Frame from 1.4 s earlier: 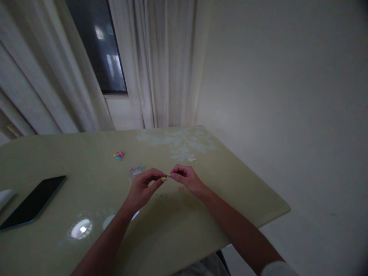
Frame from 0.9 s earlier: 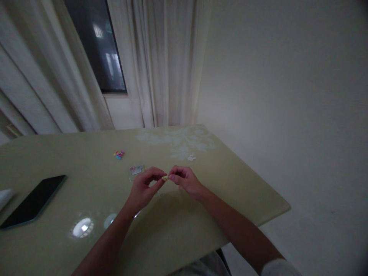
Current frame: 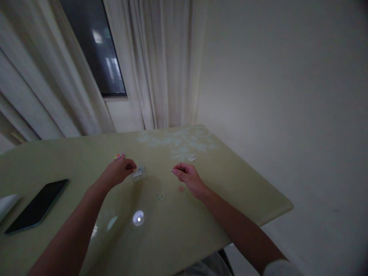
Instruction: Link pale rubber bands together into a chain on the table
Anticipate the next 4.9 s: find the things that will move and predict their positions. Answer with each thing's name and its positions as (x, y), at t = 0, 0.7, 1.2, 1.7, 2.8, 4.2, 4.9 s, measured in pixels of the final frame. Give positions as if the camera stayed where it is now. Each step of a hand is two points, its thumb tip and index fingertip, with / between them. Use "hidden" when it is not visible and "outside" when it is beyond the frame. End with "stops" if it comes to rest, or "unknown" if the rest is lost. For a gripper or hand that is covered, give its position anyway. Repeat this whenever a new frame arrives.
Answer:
yellow rubber band bunch: (134, 170) (135, 170) hidden hidden (135, 179) stops
pale rubber band: (162, 197) (162, 197) (162, 197) (162, 197) hidden hidden (167, 189)
left hand: (134, 170)/(135, 171) (132, 169)/(136, 171) (130, 174)/(134, 175) (131, 174)/(135, 176) (154, 192)/(156, 195) (160, 193)/(164, 196) (166, 187)/(167, 191)
right hand: (172, 171)/(174, 173) (172, 171)/(173, 173) (168, 175)/(170, 177) (167, 176)/(169, 177) (171, 172)/(172, 173) stops

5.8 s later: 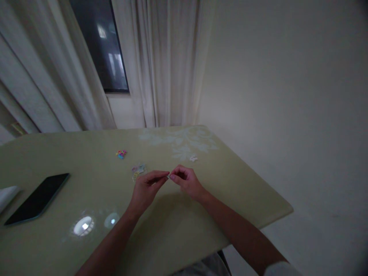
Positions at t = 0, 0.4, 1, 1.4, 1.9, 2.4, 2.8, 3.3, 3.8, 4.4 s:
clear plastic box: (139, 171) (139, 171) (141, 172) (166, 193) (168, 197) stops
pale green rubber band bunch: (169, 175) (169, 174) (170, 176) (170, 178) (169, 187) stops
pink rubber band: (183, 189) (183, 189) (183, 189) (183, 189) (183, 189) (183, 189) (183, 189) (182, 191) (171, 194) (171, 197)
left hand: (167, 177)/(168, 175) (168, 178)/(169, 175) (144, 176)/(139, 161) (162, 203)/(166, 176) (164, 190)/(165, 184) (162, 189)/(164, 192) (162, 184)/(163, 188) (161, 185)/(162, 189) (162, 184)/(162, 187) (162, 182)/(163, 186)
right hand: (170, 176)/(171, 178) (168, 178)/(171, 177) (169, 177)/(175, 178) (170, 180)/(171, 179) (170, 189)/(169, 188) (169, 189)/(168, 189) (188, 183)/(187, 183) (183, 191)/(184, 191) (172, 196)/(173, 192) (188, 164)/(191, 158)

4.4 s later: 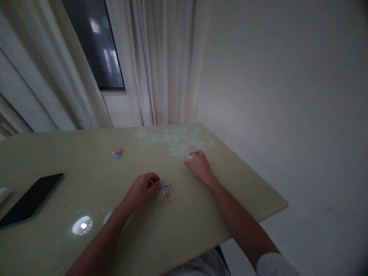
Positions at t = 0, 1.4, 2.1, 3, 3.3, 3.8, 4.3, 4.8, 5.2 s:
clear plastic box: (166, 193) (166, 185) (170, 181) (200, 151) stops
clear lid with white label: (190, 157) (170, 179) (171, 177) (200, 148) stops
left hand: (160, 181)/(161, 184) (168, 190)/(165, 173) (166, 188)/(168, 174) (169, 197)/(178, 191) (177, 213)/(177, 203) (177, 208)/(178, 202) (176, 207)/(175, 206) stops
right hand: (186, 162)/(188, 156) (166, 191)/(167, 176) (173, 186)/(173, 173) (154, 214)/(146, 186) (156, 223)/(147, 189) (158, 222)/(148, 191) (158, 218)/(148, 181) stops

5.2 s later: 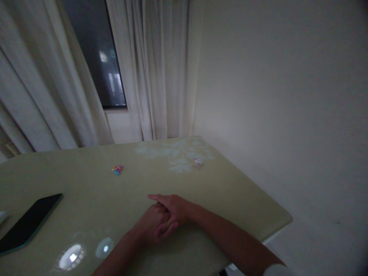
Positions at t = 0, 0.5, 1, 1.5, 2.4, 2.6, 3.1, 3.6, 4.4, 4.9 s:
clear plastic box: (198, 164) (198, 164) (198, 164) (198, 164) (180, 175) (171, 187) (166, 201) (165, 203) stops
clear lid with white label: (198, 161) (198, 161) (198, 161) (198, 161) (180, 172) (169, 183) (165, 197) (166, 200) stops
left hand: (175, 225)/(174, 226) (168, 205)/(166, 186) (168, 204)/(160, 209) (163, 199)/(162, 206) (162, 201)/(164, 186) (161, 203)/(160, 182) (160, 208)/(163, 192) (162, 212)/(162, 194) stops
right hand: (158, 240)/(147, 196) (158, 208)/(159, 190) (160, 205)/(163, 195) (177, 173)/(179, 170) (178, 186)/(175, 177) (169, 200)/(164, 192) (166, 211)/(161, 194) (165, 216)/(162, 195) stops

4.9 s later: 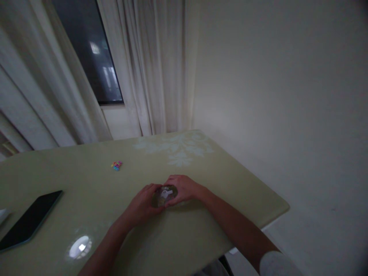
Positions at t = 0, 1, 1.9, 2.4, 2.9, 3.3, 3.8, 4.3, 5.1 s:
clear plastic box: (166, 197) (166, 197) (165, 198) (166, 196) (154, 188) (158, 182) (164, 185) (157, 186) (145, 181)
clear lid with white label: (167, 194) (169, 194) (169, 191) (185, 171) stops
heap of pastel rubber bands: hidden hidden hidden (167, 195) (155, 187) (159, 182) (164, 186) (161, 189) (156, 194)
left hand: (162, 205)/(164, 189) (165, 205)/(164, 189) (163, 207)/(164, 186) (162, 205)/(163, 187) (151, 195)/(149, 181) (152, 186)/(158, 175) (150, 187)/(160, 174) (153, 188)/(158, 173) (146, 183)/(142, 176)
right hand: (166, 209)/(163, 190) (170, 207)/(164, 190) (168, 204)/(167, 189) (180, 179)/(184, 169) (183, 178)/(184, 168) (158, 194)/(158, 178) (160, 195)/(164, 183) (160, 195)/(154, 187) (160, 192)/(157, 188)

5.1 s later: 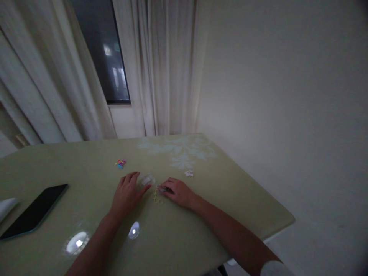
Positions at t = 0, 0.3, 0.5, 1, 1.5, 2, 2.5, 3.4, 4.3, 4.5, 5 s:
heap of pastel rubber bands: (158, 195) (163, 192) (163, 189) (162, 192) (166, 189) (165, 195) (167, 198) (167, 202) (163, 198) (162, 196) (157, 199)
left hand: (148, 184)/(144, 176) (163, 200)/(165, 187) (163, 193)/(165, 192) (160, 198)/(162, 186) (163, 191)/(167, 186) (154, 212)/(161, 189) (157, 191)/(161, 193) (154, 215)/(162, 192) (159, 205)/(164, 196) (162, 196)/(162, 200) (137, 162)/(137, 161)
right hand: (161, 193)/(159, 189) (164, 195)/(161, 189) (164, 189)/(162, 187) (163, 191)/(160, 190) (165, 195)/(163, 188) (169, 205)/(166, 185) (168, 196)/(167, 190) (178, 214)/(168, 192) (163, 202)/(163, 195) (165, 197)/(164, 197) (165, 199)/(161, 195)

